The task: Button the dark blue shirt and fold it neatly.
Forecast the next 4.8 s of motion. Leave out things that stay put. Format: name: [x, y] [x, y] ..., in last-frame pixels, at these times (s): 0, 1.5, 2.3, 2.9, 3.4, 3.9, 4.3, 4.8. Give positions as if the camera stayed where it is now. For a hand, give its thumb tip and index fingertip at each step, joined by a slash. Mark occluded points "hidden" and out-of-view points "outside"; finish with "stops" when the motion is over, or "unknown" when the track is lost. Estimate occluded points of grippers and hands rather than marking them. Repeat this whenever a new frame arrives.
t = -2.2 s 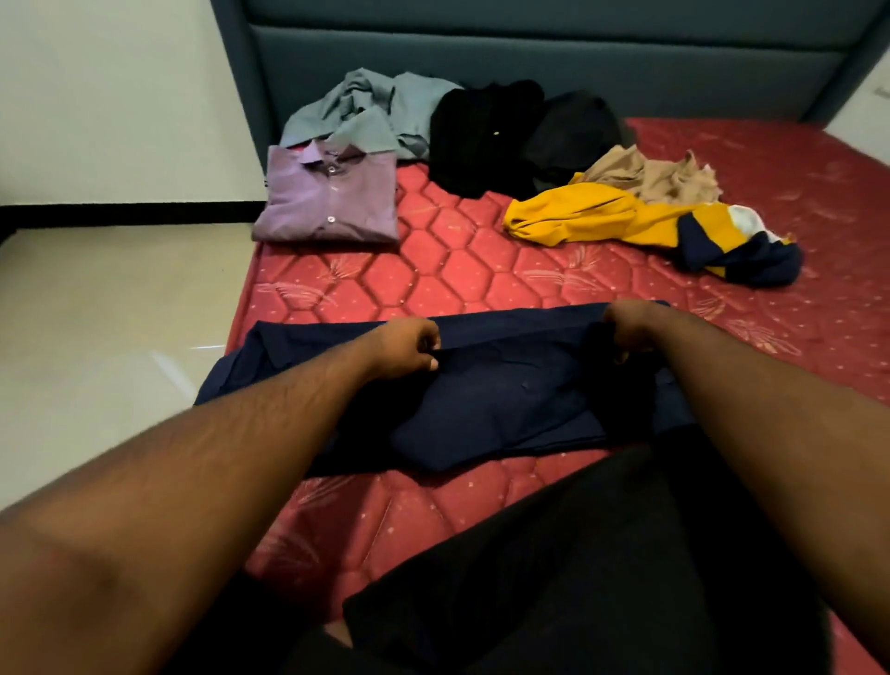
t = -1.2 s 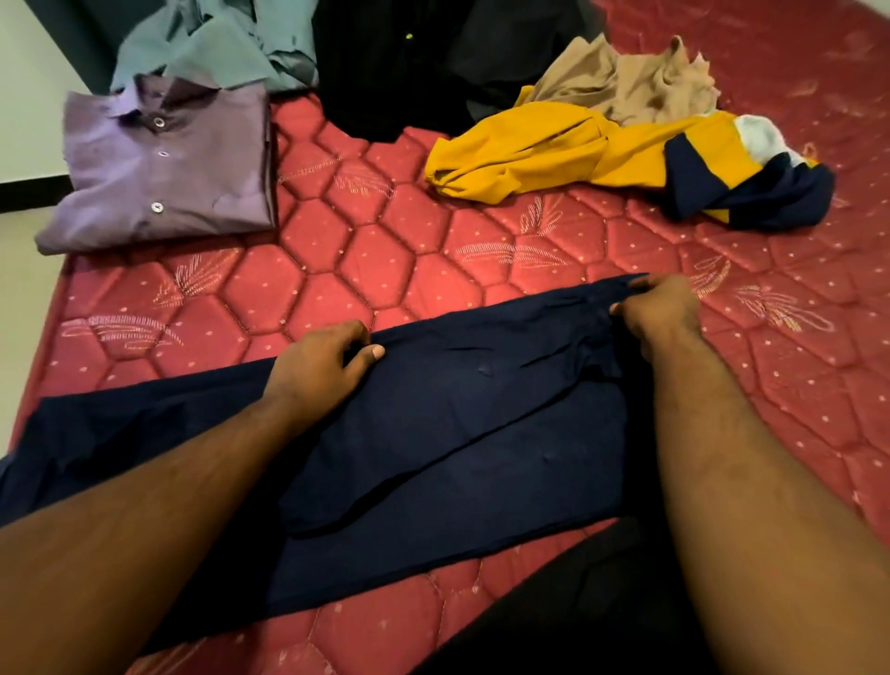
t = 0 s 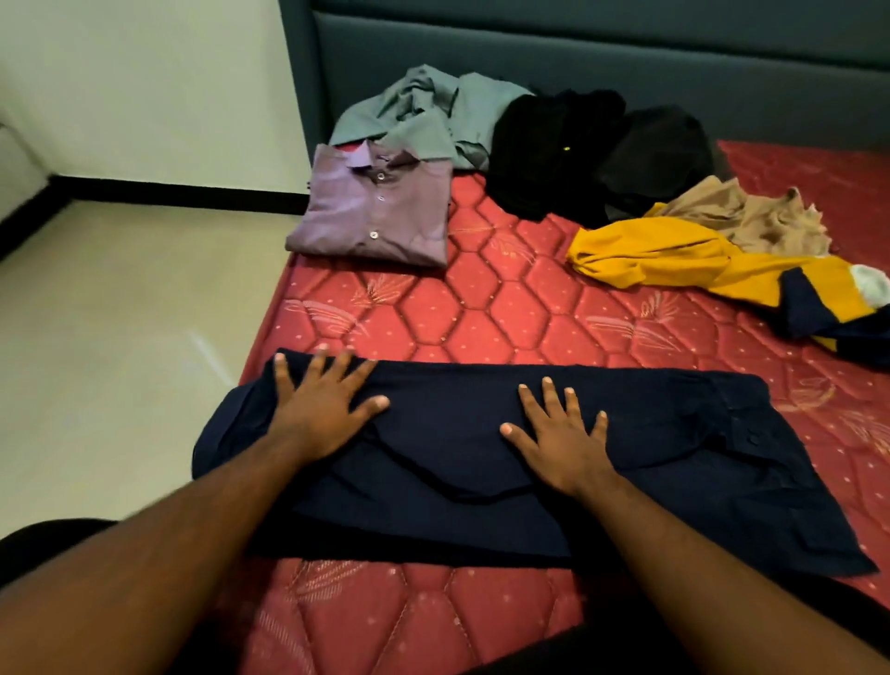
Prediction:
dark blue shirt: [501, 466] [486, 463] [494, 469] [482, 468] [477, 451] [510, 460] [503, 445] [485, 448]
left hand: [388, 396]/[373, 358] [312, 365]/[309, 354] [440, 392]/[430, 346] [552, 425]/[529, 369] [741, 472]/[690, 401] [770, 470]/[716, 401] [642, 357]/[704, 401] [648, 417]/[635, 408]
right hand: [504, 423]/[522, 384] [441, 361]/[434, 358] [434, 406]/[431, 374] [657, 411]/[674, 376] [731, 415]/[766, 429] [732, 412]/[735, 407] [701, 380]/[679, 388] [674, 442]/[686, 440]

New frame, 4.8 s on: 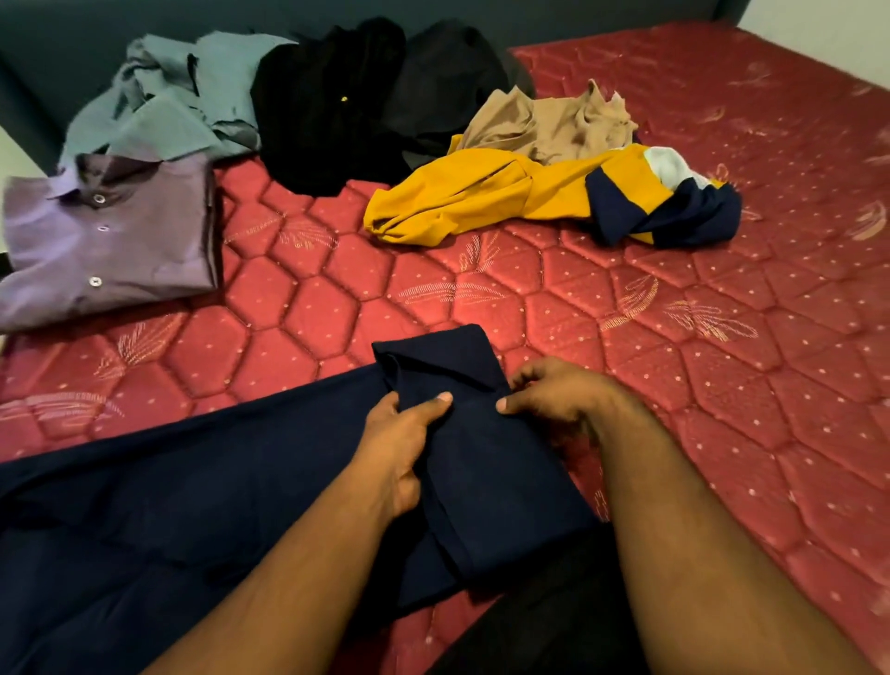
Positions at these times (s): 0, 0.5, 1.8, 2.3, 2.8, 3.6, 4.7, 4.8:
dark blue shirt: [271, 515] [243, 521] [248, 524] [261, 526] [254, 526] [212, 541] [128, 579] [137, 577]
left hand: [456, 399]/[448, 389] [405, 398]/[408, 401] [438, 402]/[416, 392] [412, 410]/[411, 406] [494, 458]/[459, 392] [394, 356]/[407, 375] [12, 606]/outside [16, 618]/outside
right hand: [498, 411]/[508, 405] [455, 407]/[450, 375] [519, 404]/[505, 402] [500, 361]/[498, 353] [472, 400]/[485, 402] [395, 479]/[391, 422] [110, 657]/[168, 541] [97, 670]/[158, 543]

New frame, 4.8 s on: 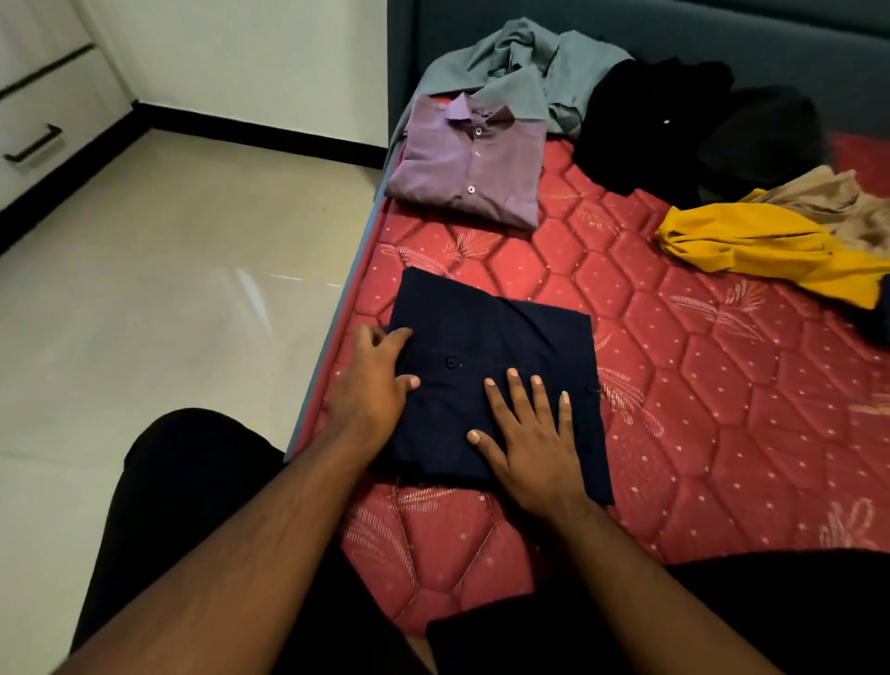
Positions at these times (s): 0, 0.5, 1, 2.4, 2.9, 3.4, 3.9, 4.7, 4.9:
dark blue shirt: [489, 390] [476, 396] [481, 411] [477, 380] [482, 350] [491, 381] [484, 402] [461, 173] [464, 177]
left hand: [414, 374]/[402, 320] [455, 353]/[452, 309] [467, 320]/[448, 286] [395, 427]/[322, 394] [416, 342]/[368, 299] [424, 341]/[438, 358] [426, 383]/[425, 379] [419, 152]/[413, 129] [419, 169]/[414, 127]
right hand: [472, 429]/[488, 378] [500, 358]/[515, 329] [555, 332]/[585, 312] [508, 471]/[533, 404] [497, 364]/[492, 320] [579, 343]/[557, 359] [558, 412]/[551, 408] [511, 172]/[507, 173] [513, 187]/[509, 189]

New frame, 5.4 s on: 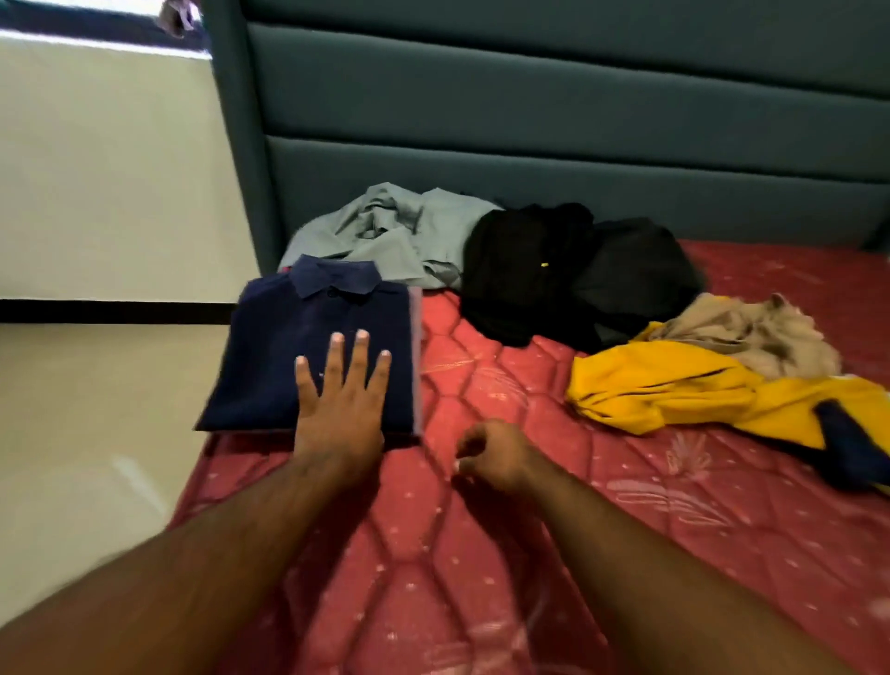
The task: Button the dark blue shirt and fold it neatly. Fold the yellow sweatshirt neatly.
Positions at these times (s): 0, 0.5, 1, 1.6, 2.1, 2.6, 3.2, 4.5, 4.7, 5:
yellow, white and navy sweatshirt: [744, 401] [787, 411] [827, 575] outside outside outside outside outside outside outside
left hand: [372, 405]/[381, 346] [599, 439]/[592, 405] [518, 612]/[503, 596] outside outside outside outside outside outside outside
right hand: [459, 471]/[461, 469] [656, 451]/[649, 398] [580, 606]/[579, 571] outside outside outside outside outside outside outside

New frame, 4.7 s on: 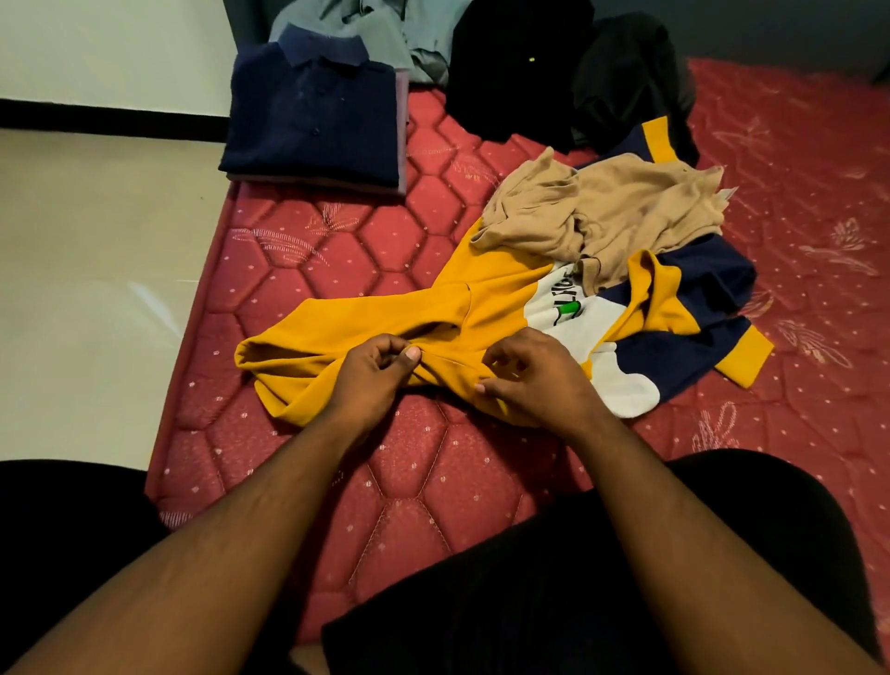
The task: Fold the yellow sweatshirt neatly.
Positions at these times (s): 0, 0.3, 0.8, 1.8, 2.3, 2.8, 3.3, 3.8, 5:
yellow, white and navy sweatshirt: [515, 317] [520, 309] [568, 208] [460, 321] [412, 341] [468, 155] [462, 236] [459, 308] [485, 305]
left hand: [415, 351]/[419, 351] [434, 382]/[426, 372] [411, 177]/[398, 200] [401, 266]/[410, 230] [338, 225]/[345, 213] outside [442, 297]/[435, 296] [423, 402]/[425, 377] [420, 301]/[474, 293]
right hand: [476, 383]/[483, 365] [486, 349]/[488, 345] [601, 74]/[596, 63] [604, 253]/[612, 251] [503, 303]/[501, 300] outside [449, 289]/[448, 302] [426, 393]/[427, 371] [441, 382]/[435, 378]

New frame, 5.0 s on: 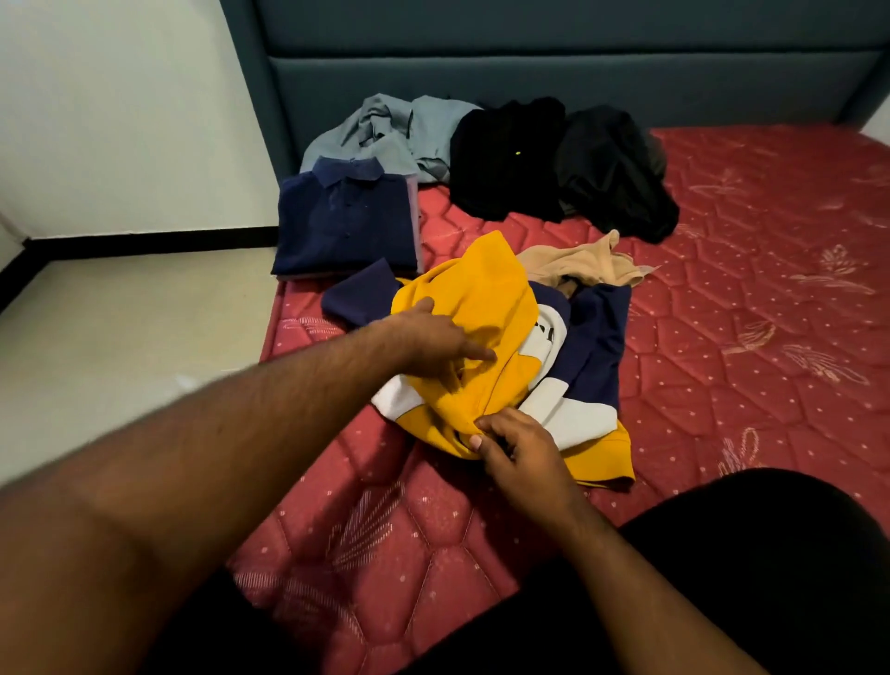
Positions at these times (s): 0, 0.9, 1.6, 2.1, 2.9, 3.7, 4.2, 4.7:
yellow, white and navy sweatshirt: [501, 362] [463, 366] [393, 284] outside outside outside outside outside
left hand: [445, 365]/[491, 353] [317, 433]/[316, 402] [191, 88]/[209, 32] unknown
right hand: [470, 432]/[465, 430] [457, 429]/[447, 419] [522, 172]/[494, 152] outside outside outside outside outside

